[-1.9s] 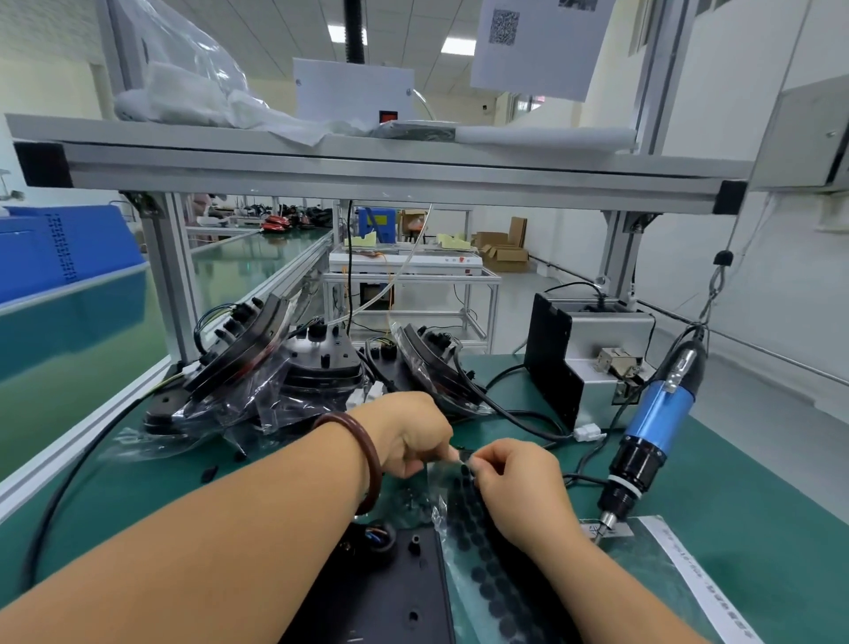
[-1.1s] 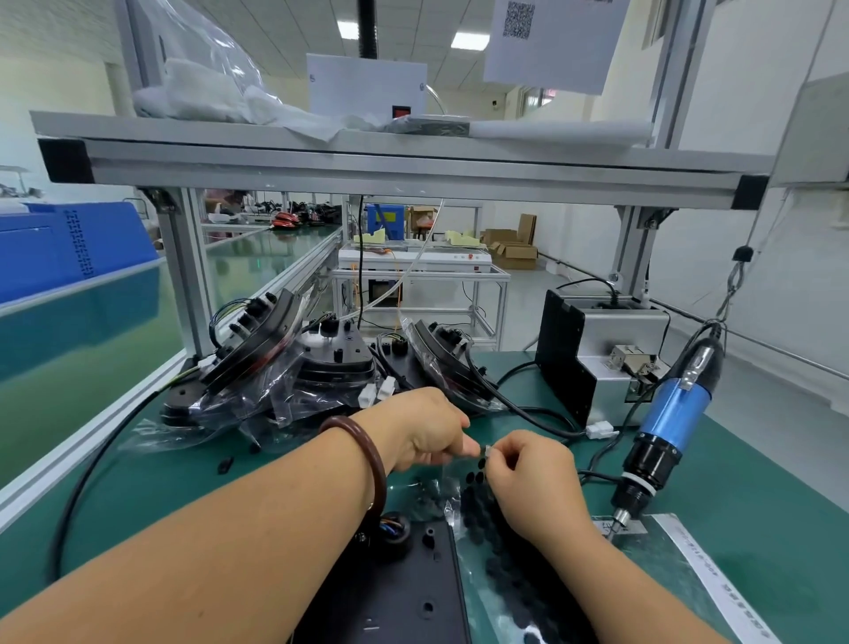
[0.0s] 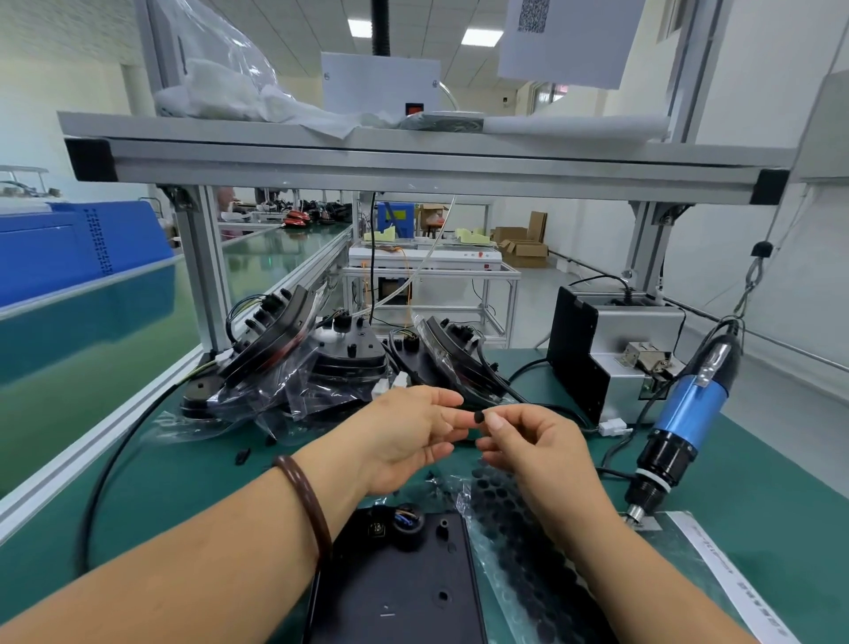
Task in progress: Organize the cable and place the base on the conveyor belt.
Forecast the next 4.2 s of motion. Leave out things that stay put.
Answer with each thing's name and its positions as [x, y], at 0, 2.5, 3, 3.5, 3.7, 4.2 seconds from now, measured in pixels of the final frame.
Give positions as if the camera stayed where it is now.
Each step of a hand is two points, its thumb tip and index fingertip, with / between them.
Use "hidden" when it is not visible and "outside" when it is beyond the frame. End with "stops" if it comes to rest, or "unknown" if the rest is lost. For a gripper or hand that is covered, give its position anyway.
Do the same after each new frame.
small round black sticker: [479, 417] hidden [442, 598] [436, 602] hidden hidden
right hand: [485, 417]/[477, 417] [428, 593]/[450, 607] [439, 556]/[437, 610] [432, 538]/[432, 597] [463, 463]/[463, 525] [479, 465]/[477, 525]

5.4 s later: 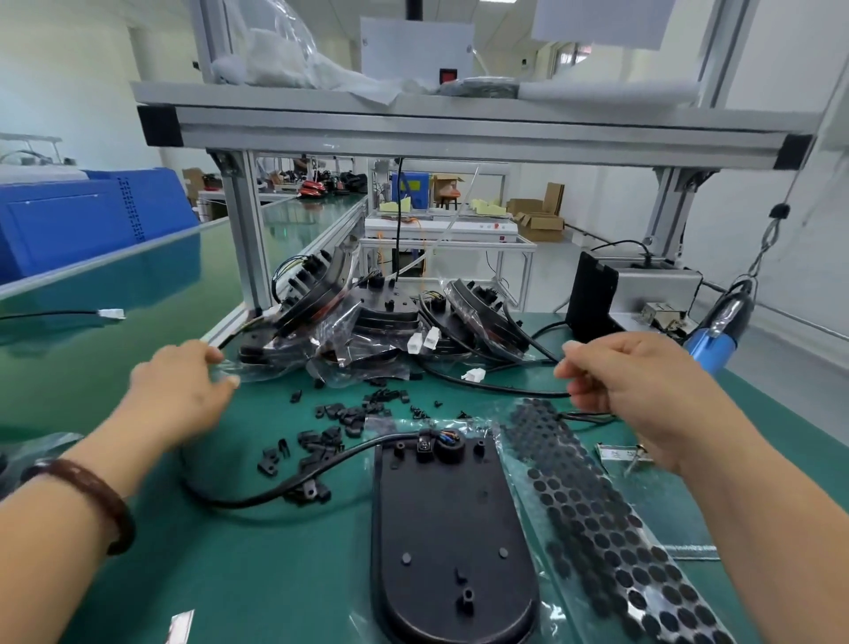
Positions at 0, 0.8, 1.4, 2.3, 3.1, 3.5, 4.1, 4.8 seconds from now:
black oval base with cable: [448, 534] [448, 534] [448, 534] [452, 518] [358, 470] [203, 416] [96, 381] [49, 415]
left hand: [239, 371]/[219, 353] [173, 236]/[191, 246] [335, 219]/[348, 231] [392, 482]/[366, 434] [265, 456]/[259, 404] [56, 411]/[50, 375] outside [66, 372]/outside
right hand: [559, 343]/[555, 377] [544, 337]/[530, 349] [464, 483]/[432, 465] [498, 494]/[490, 477] [400, 426]/[396, 408] [228, 362]/[214, 350] [99, 334]/[78, 326] [46, 352]/[46, 355]

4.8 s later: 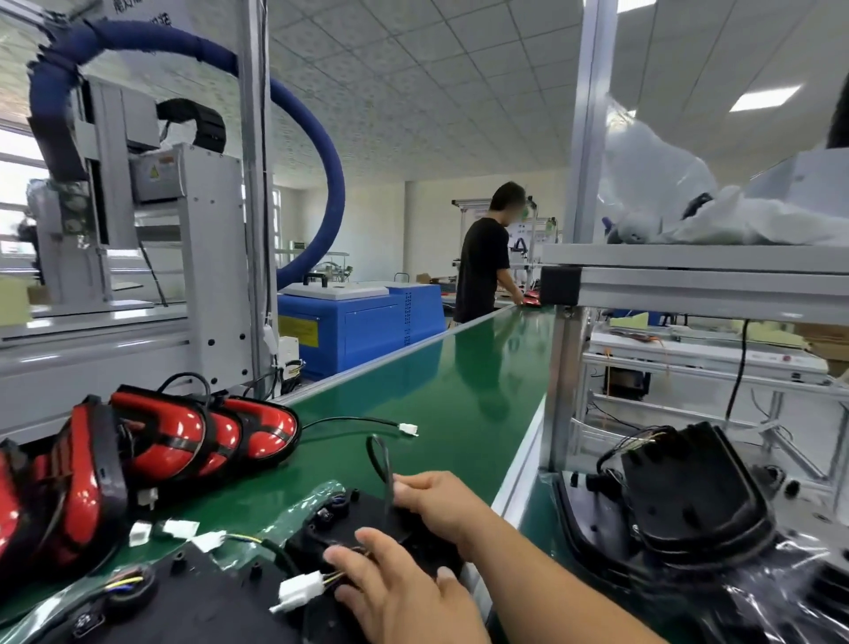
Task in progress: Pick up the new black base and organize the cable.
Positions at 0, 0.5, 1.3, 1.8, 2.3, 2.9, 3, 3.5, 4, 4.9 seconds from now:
black oval base with cable: [365, 544] [384, 547] [424, 551] stops
black oval base with cable: [690, 489] [673, 507] [681, 496] [704, 484] [725, 498] outside outside outside outside outside
right hand: [390, 489]/[384, 486] [689, 433]/[687, 458] [717, 457]/[759, 493] [761, 461]/[788, 449] [799, 475]/[783, 483] outside outside outside outside outside

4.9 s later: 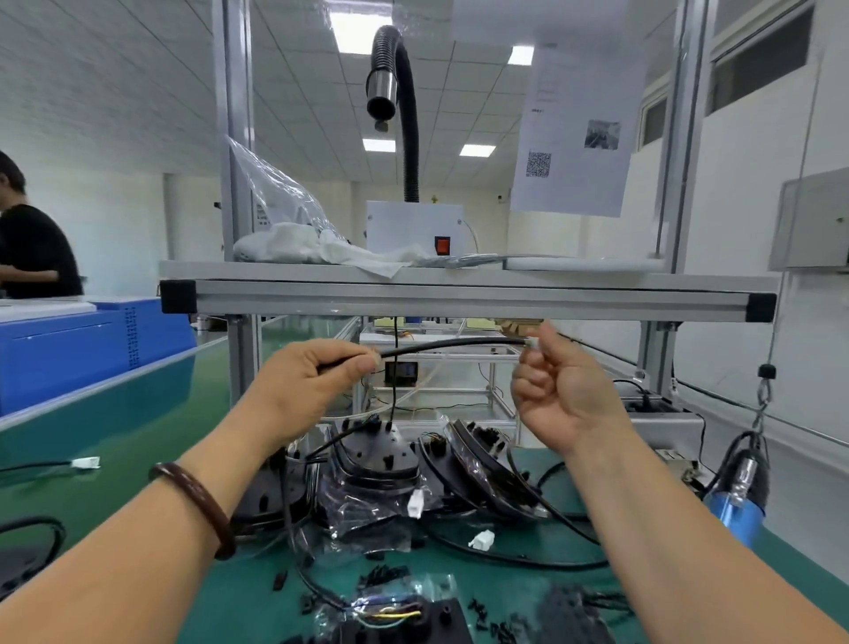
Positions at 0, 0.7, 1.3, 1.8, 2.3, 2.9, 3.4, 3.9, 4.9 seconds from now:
black oval base with cable: [405, 631] [407, 638] outside outside [435, 643] outside hidden hidden [420, 628]
left hand: [377, 361]/[390, 359] [382, 363]/[392, 364] [390, 315]/[392, 323] [374, 268]/[382, 256] [409, 557]/[431, 550] [434, 571]/[431, 600] [484, 351]/[520, 289] [493, 310]/[463, 317] [396, 255]/[387, 256]
right hand: [534, 321]/[532, 338] [576, 315]/[576, 320] [621, 352]/[617, 354] [397, 506]/[378, 484] [413, 483]/[427, 508] [408, 517]/[408, 527] [403, 494]/[438, 514] [514, 299]/[514, 317] [632, 277]/[632, 280]

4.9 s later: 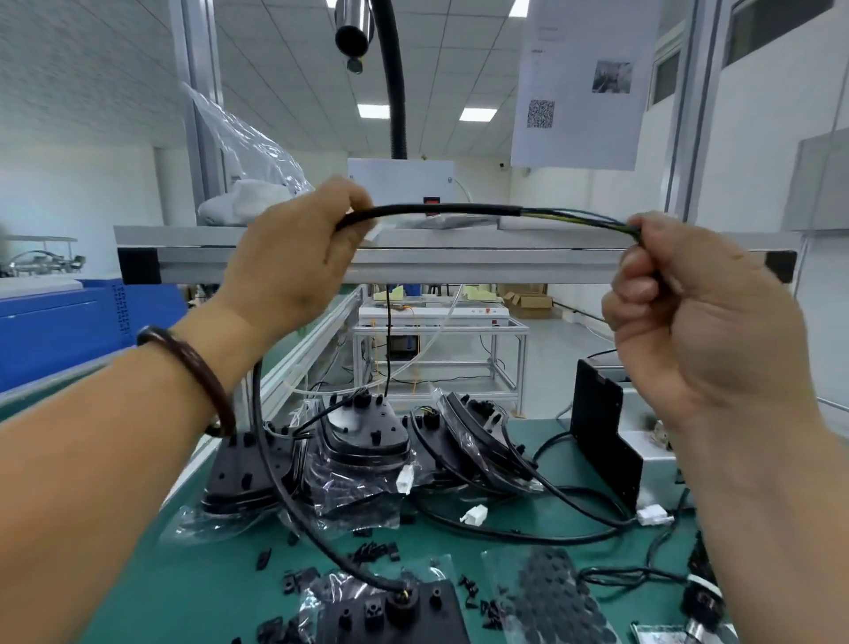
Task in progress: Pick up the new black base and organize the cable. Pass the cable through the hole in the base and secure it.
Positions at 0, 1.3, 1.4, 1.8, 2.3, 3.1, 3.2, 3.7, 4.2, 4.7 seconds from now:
black oval base with cable: [391, 624] outside outside outside outside outside outside outside outside outside
left hand: [366, 208]/[358, 212] [241, 442]/[253, 439] [214, 419]/[197, 414] [389, 549]/[403, 534] [383, 569]/[377, 577] [384, 596]/[392, 579] [387, 606]/[401, 575] [399, 627]/[415, 596] [402, 629]/[418, 596] [375, 547]/[377, 555]
right hand: [639, 224]/[640, 227] [389, 545]/[394, 584] [388, 543]/[396, 583] [393, 573]/[386, 548] [383, 594]/[381, 590] [390, 637]/[383, 602] [425, 578]/[415, 560] [454, 545]/[447, 552] [381, 552]/[385, 550] [388, 533]/[383, 528]

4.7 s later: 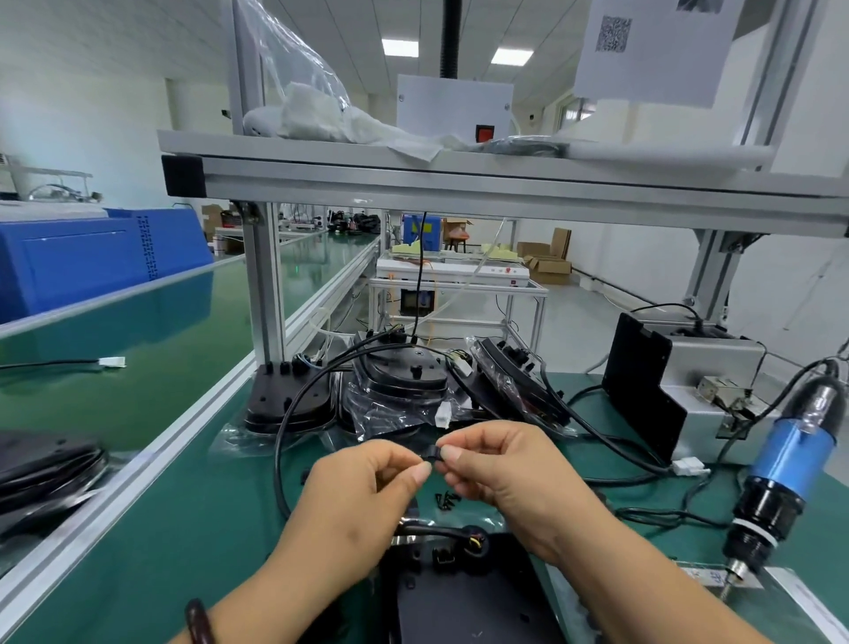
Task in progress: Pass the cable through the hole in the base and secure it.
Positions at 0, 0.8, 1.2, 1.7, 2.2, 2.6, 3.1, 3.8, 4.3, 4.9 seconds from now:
black oval base with cable: [467, 604] [467, 604] [472, 627] [475, 630] [480, 632] stops
small black cable clip: [432, 455] [431, 474] [447, 501] [443, 514] [447, 514] [447, 519] [450, 517] [448, 516] [445, 518] [447, 523]
left hand: [426, 467]/[429, 475] [429, 460]/[442, 478] [437, 535]/[440, 522] [432, 541]/[442, 527] [436, 543]/[444, 523] [445, 544]/[442, 529] [437, 540]/[442, 527] [441, 541]/[448, 519] [432, 530]/[436, 530] [434, 517]/[442, 494]
right hand: [438, 457]/[434, 451] [430, 460]/[428, 463] [437, 481]/[430, 479] [432, 499]/[434, 512] [438, 497]/[438, 505] [440, 498]/[438, 508] [445, 497]/[442, 508] [454, 519]/[438, 504] [443, 511]/[427, 516] [436, 509]/[449, 523]

